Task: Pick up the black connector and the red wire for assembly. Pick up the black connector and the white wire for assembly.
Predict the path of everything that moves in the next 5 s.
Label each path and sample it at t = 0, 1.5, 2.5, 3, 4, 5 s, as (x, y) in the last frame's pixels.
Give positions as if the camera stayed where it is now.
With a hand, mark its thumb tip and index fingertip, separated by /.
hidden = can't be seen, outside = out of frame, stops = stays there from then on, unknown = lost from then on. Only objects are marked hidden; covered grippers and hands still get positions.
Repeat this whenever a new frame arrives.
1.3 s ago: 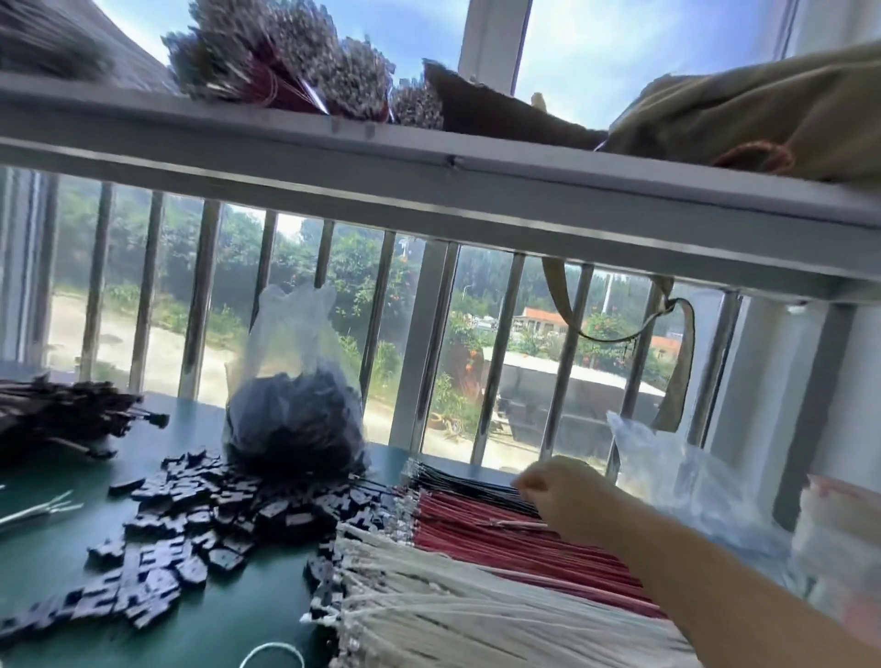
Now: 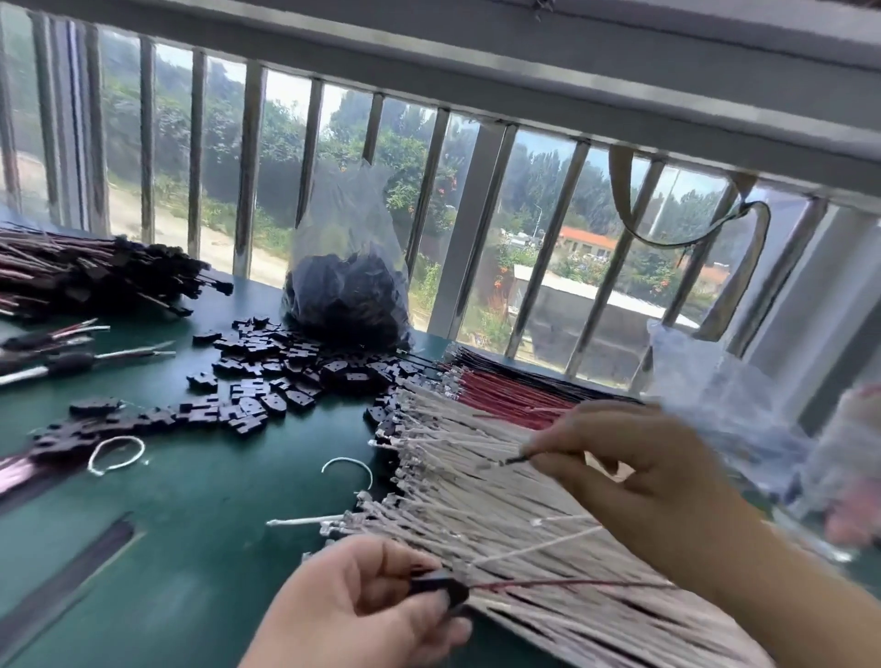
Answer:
black connector with red and white wires: hidden (451, 615) (460, 635) (411, 563) hidden outside
black wire: hidden (656, 604) (632, 588) (585, 596) hidden outside
black connector: hidden hidden hidden hidden (258, 418) (432, 568)
white wire: hidden hidden hidden hidden (594, 595) (642, 598)

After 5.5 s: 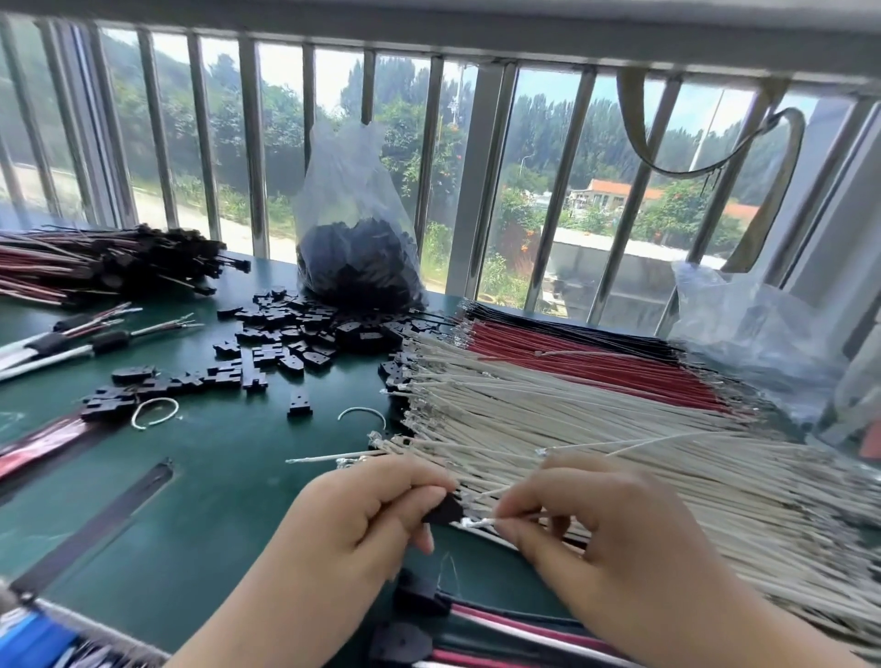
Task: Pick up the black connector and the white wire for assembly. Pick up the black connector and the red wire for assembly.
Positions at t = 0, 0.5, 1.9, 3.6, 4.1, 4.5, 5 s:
black connector: (442, 508) (447, 504) (452, 539) hidden hidden (429, 516) (428, 519)
white wire: (606, 545) (620, 541) (607, 580) hidden hidden (584, 565) (597, 570)
red wire: hidden hidden hidden hidden hidden (622, 489) (662, 486)
left hand: (439, 487)/(467, 471) (459, 550)/(477, 471) (465, 590)/(488, 514) unknown
right hand: (495, 535)/(486, 515) (497, 523)/(491, 505) (474, 555)/(495, 547) unknown

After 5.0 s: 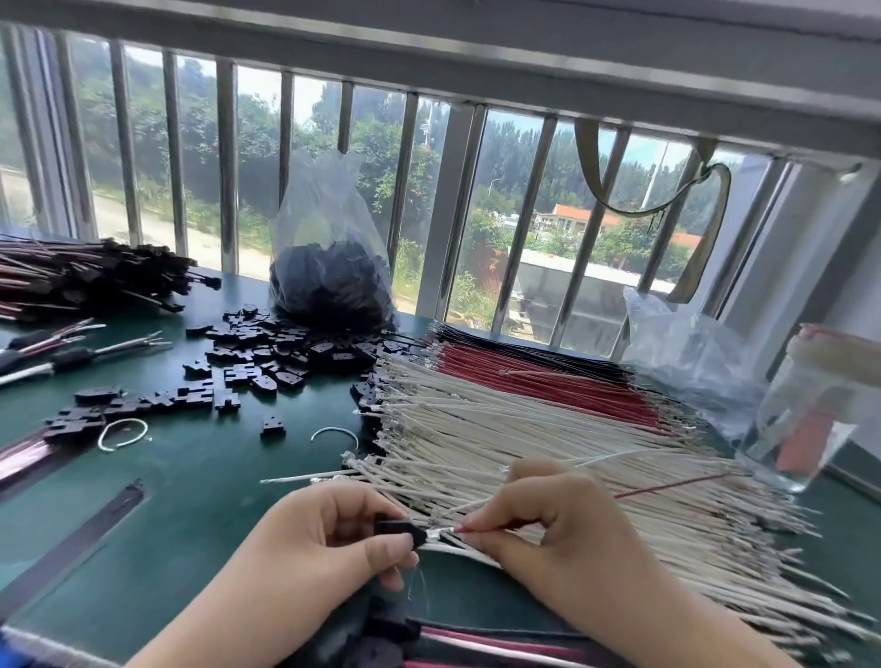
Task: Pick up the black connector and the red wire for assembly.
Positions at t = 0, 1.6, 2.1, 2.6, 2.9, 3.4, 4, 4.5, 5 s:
black connector: (401, 533) hidden hidden hidden (394, 531) (397, 532) (398, 535) (399, 555) (406, 540)
white wire: (551, 574) hidden hidden hidden (530, 567) (537, 575) (532, 578) (535, 596) (534, 589)
red wire: (606, 497) hidden hidden hidden (512, 538) (568, 560) (569, 566) (571, 594) (558, 582)
black wire: hidden (521, 347) (527, 371) (540, 422) (557, 489) (598, 501) (589, 514) (586, 520) (578, 525)

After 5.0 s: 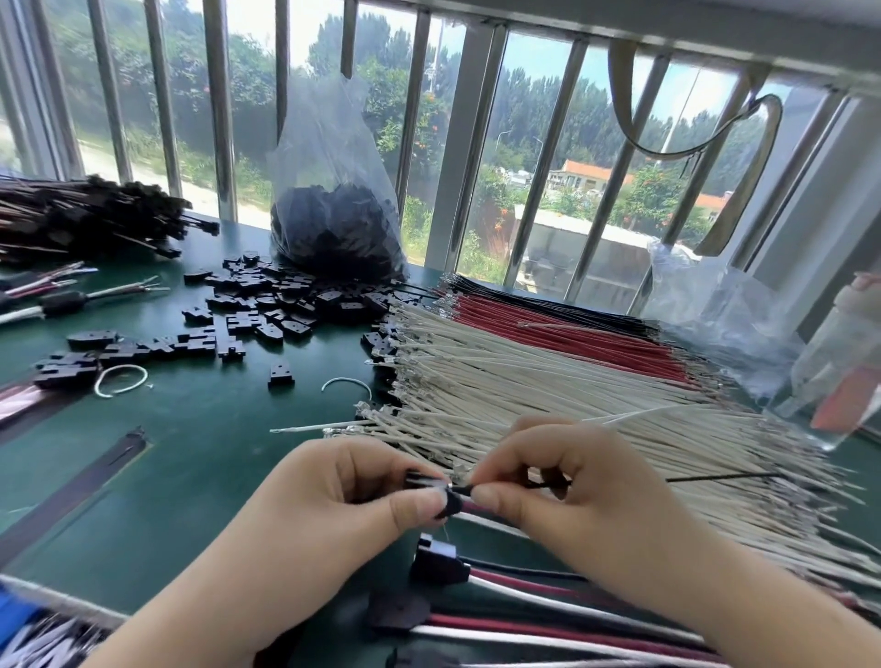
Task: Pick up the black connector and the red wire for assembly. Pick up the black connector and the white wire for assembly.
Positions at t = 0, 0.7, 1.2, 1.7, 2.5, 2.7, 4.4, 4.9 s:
black connector: (281, 376) (281, 376) (282, 373) (284, 371) (359, 473) (366, 481) (413, 512) hidden
white wire: hidden hidden hidden (599, 491) (608, 461) (608, 474) (581, 545) hidden
left hand: (466, 520)/(460, 483) (475, 508)/(453, 477) (281, 364)/(297, 368) (314, 372)/(294, 361) (352, 505)/(388, 459) (381, 510)/(396, 462) (437, 552)/(448, 484) unknown
right hand: (465, 501)/(459, 495) (475, 486)/(471, 486) (503, 491)/(475, 473) (532, 558)/(529, 533) (527, 464)/(455, 415) (475, 479)/(453, 464) (445, 530)/(435, 544) unknown

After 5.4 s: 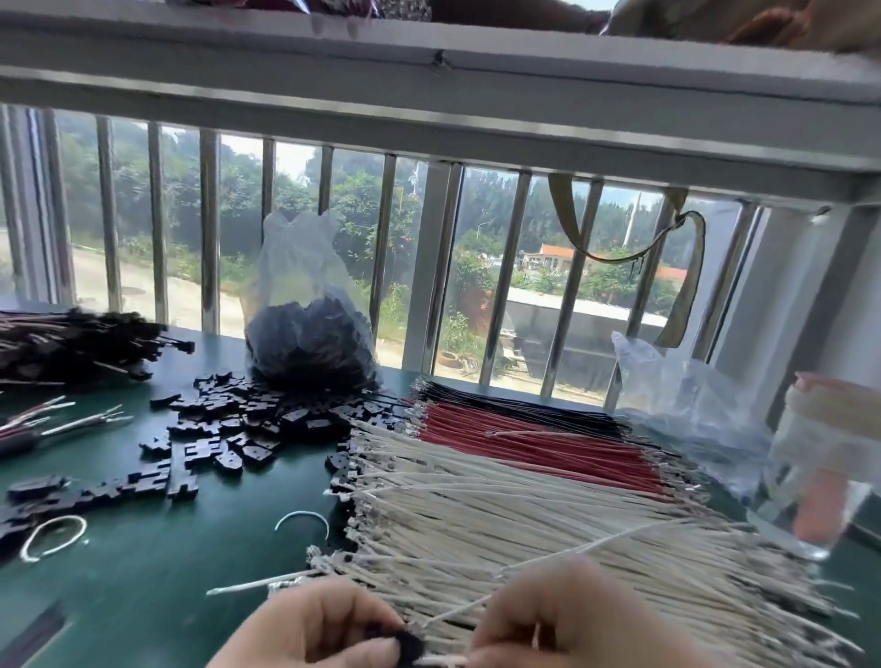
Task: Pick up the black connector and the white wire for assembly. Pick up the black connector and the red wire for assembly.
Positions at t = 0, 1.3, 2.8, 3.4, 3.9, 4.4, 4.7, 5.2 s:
black connector: hidden (371, 605) (391, 652) (393, 651) (387, 648) hidden hidden hidden
white wire: hidden (495, 664) outside outside outside hidden hidden hidden
red wire: hidden (522, 402) (636, 620) (627, 626) (622, 662) hidden hidden hidden
black wire: hidden hidden hidden hidden hidden hidden (512, 404) (530, 439)

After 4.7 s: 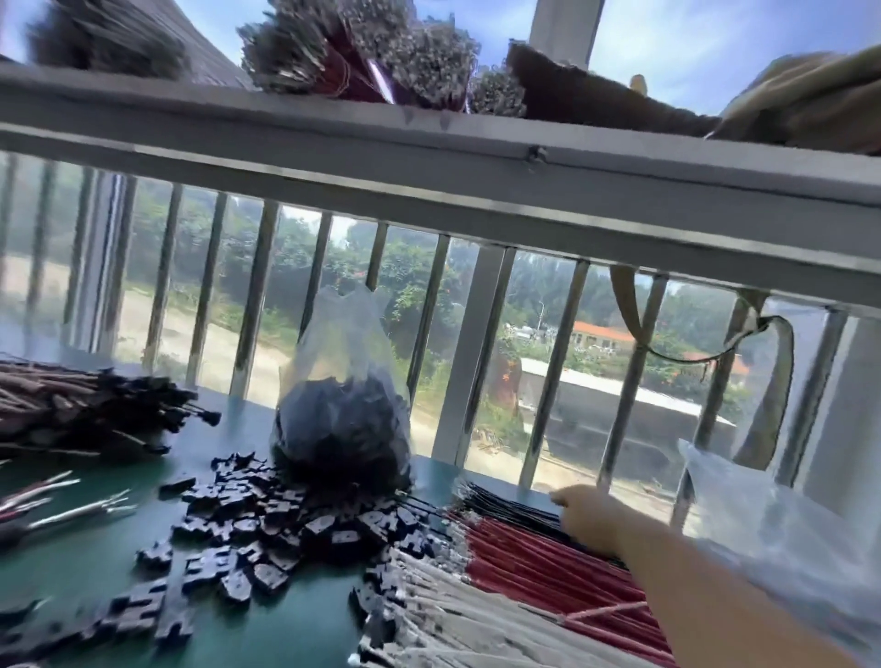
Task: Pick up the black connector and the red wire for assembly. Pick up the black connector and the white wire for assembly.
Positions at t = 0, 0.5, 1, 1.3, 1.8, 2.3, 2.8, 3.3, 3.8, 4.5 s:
black wire: (564, 521) (604, 588) outside outside outside outside outside hidden hidden hidden
black connector: hidden hidden hidden hidden hidden hidden hidden hidden (134, 625) outside

